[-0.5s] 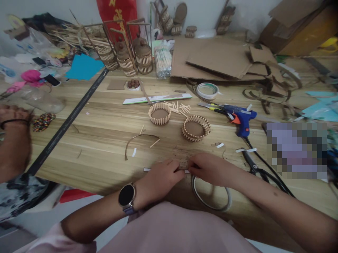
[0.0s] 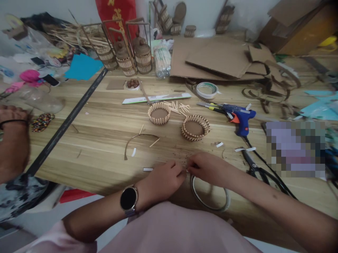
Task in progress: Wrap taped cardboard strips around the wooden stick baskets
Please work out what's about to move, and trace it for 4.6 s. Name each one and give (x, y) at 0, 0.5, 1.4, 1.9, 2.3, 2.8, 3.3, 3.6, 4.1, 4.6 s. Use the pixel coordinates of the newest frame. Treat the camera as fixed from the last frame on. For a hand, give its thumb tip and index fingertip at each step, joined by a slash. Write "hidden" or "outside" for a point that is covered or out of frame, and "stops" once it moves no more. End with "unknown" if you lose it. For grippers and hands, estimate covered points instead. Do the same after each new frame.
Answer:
thin taped cardboard strip: (177, 170) (177, 171) (177, 170) (177, 171) (178, 171) (161, 155) (164, 169) stops
thin roll of white double-sided tape: (210, 190) (217, 195) (223, 194) (221, 192) (221, 195) (224, 193) (226, 191) (222, 190) (233, 185) (219, 185)
left hand: (180, 177)/(182, 174) (182, 180)/(182, 179) (183, 180)/(183, 180) (184, 179)/(189, 174) (190, 173)/(188, 177) (176, 153)/(176, 158) (173, 170)/(180, 174) (181, 175)/(178, 178) (188, 181)/(187, 179) (187, 183)/(187, 179)
right hand: (192, 168)/(192, 175) (197, 169)/(192, 175) (200, 170)/(201, 177) (200, 169)/(202, 178) (200, 172)/(200, 180) (202, 182)/(201, 191) (203, 172)/(209, 180) (199, 171)/(205, 177) (205, 167)/(214, 174) (198, 169)/(202, 177)

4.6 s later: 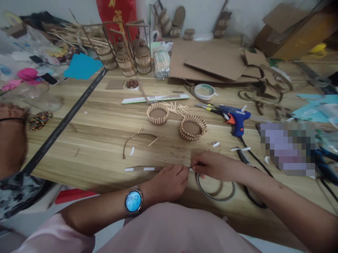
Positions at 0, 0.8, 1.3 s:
thin roll of white double-sided tape: (215, 183) (215, 184) (225, 186)
right hand: (195, 168)/(199, 175) (196, 167)/(201, 176) (202, 170)/(196, 174)

